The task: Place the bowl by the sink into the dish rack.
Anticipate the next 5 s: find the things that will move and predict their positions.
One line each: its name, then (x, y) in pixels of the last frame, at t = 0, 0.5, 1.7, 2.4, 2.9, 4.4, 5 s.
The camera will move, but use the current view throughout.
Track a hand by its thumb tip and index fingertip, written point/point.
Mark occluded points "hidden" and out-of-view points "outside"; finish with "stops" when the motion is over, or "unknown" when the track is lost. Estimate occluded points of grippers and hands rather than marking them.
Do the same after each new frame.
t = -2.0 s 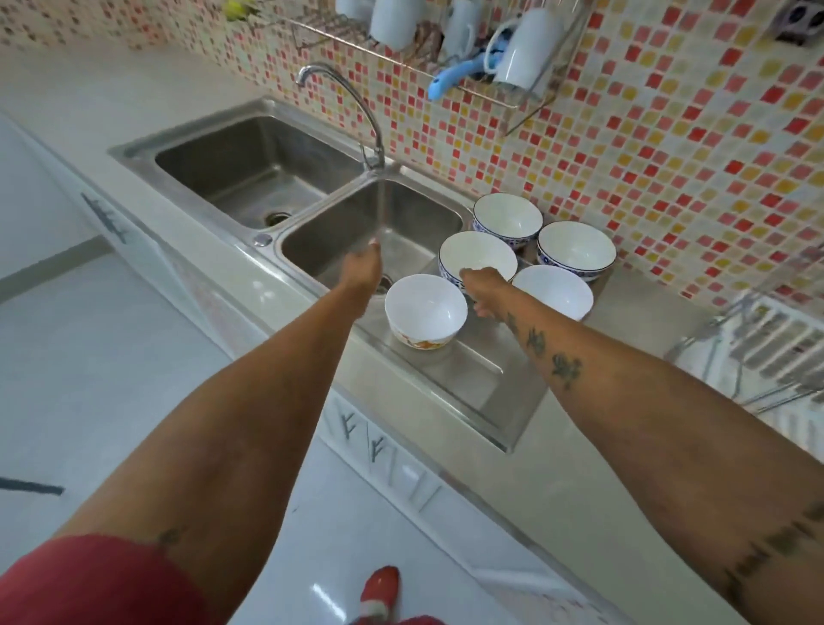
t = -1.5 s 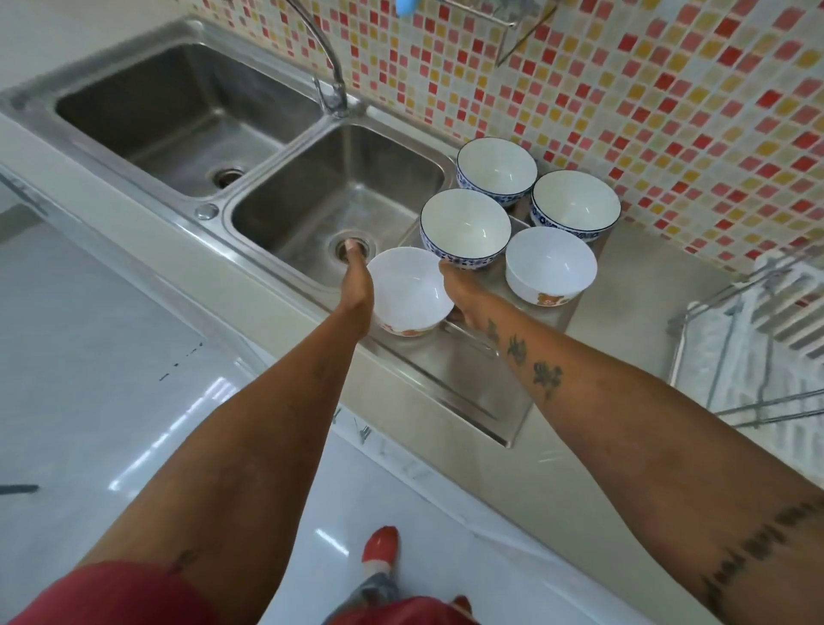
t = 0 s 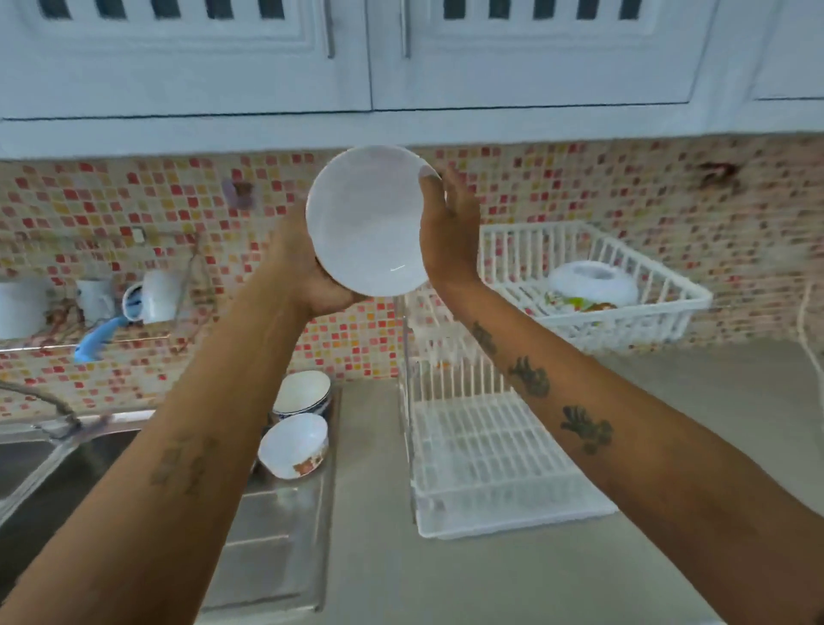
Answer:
white bowl with cartoon print: (373, 220) (577, 201) (598, 274) (589, 282) (589, 282) hidden hidden
white bowl with cartoon print: (294, 446) (294, 446) (294, 446) (294, 446) (294, 446) (302, 440) (260, 408)
right hand: (428, 173)/(413, 171) (644, 144)/(614, 157) (620, 254)/(611, 260) (621, 211)/(613, 221) (314, 247)/(320, 271) (309, 399)/(317, 413) (284, 355)/(275, 375)

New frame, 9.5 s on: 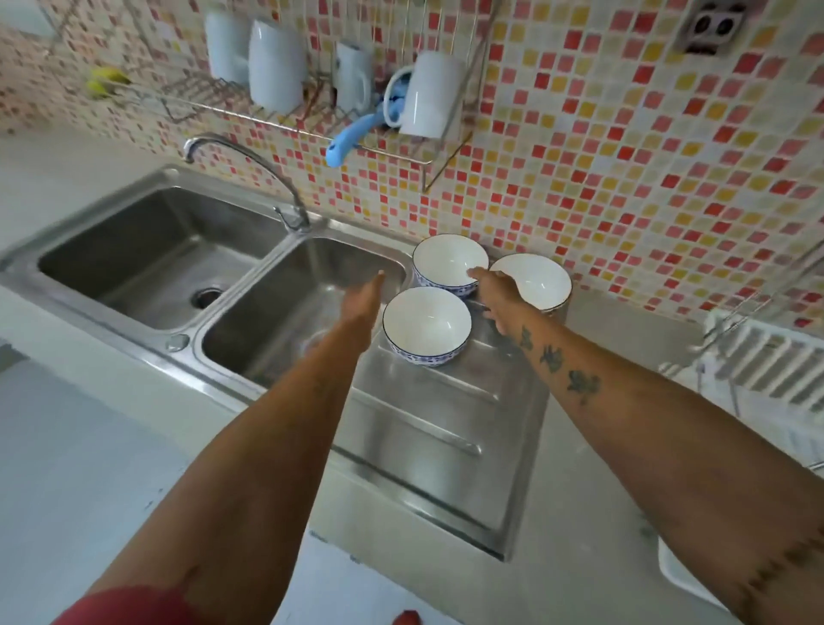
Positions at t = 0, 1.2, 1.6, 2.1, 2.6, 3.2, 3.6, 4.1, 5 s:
blue-patterned ceramic bowl: (426, 326) (439, 315) (480, 242) outside hidden outside outside outside outside
left hand: (384, 273)/(386, 290) (398, 280)/(412, 291) (412, 199)/(439, 208) unknown
right hand: (466, 270)/(471, 277) (469, 297)/(461, 301) (547, 206)/(541, 199) unknown

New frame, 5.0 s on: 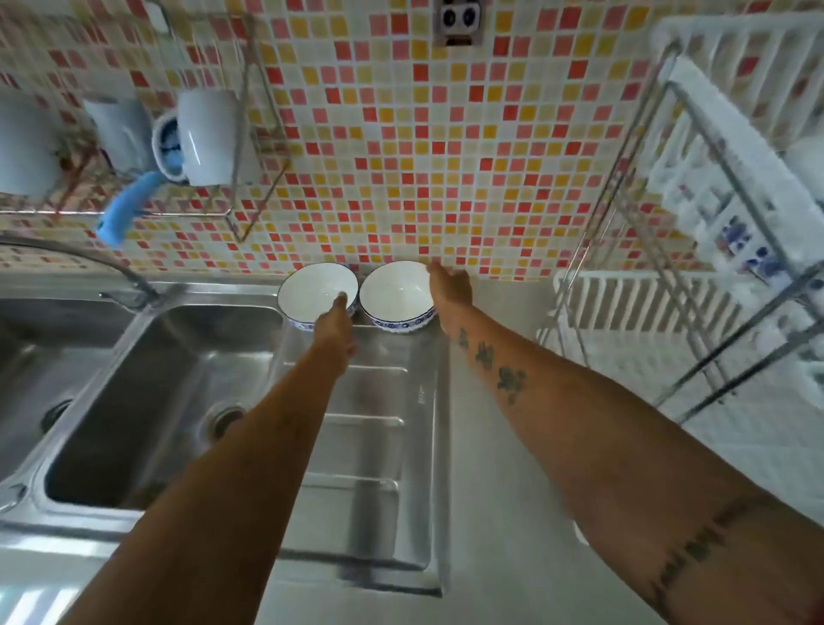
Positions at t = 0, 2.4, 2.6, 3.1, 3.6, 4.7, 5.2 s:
blue-patterned ceramic bowl: (398, 296) hidden hidden outside outside outside outside

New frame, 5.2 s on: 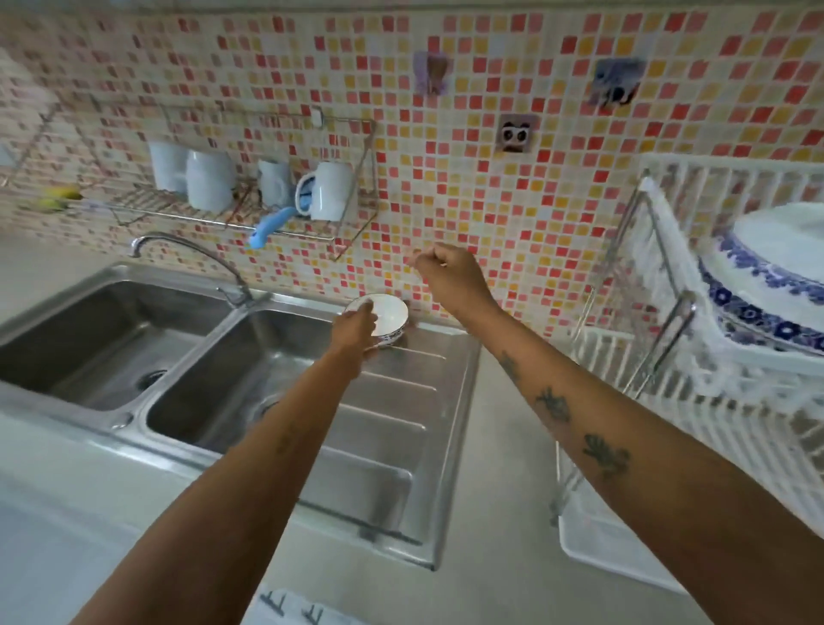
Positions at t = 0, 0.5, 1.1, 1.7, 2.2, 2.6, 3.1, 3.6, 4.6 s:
blue-patterned ceramic bowl: (381, 320) (381, 320) (369, 323) (374, 306) (435, 214) outside outside outside outside
left hand: (372, 302)/(378, 317) (324, 329)/(334, 344) (333, 304)/(356, 309) (334, 302)/(359, 309) unknown
right hand: (415, 260)/(417, 279) (399, 314)/(401, 326) (395, 304)/(393, 308) (414, 284)/(401, 285) (564, 138)/(516, 136) unknown

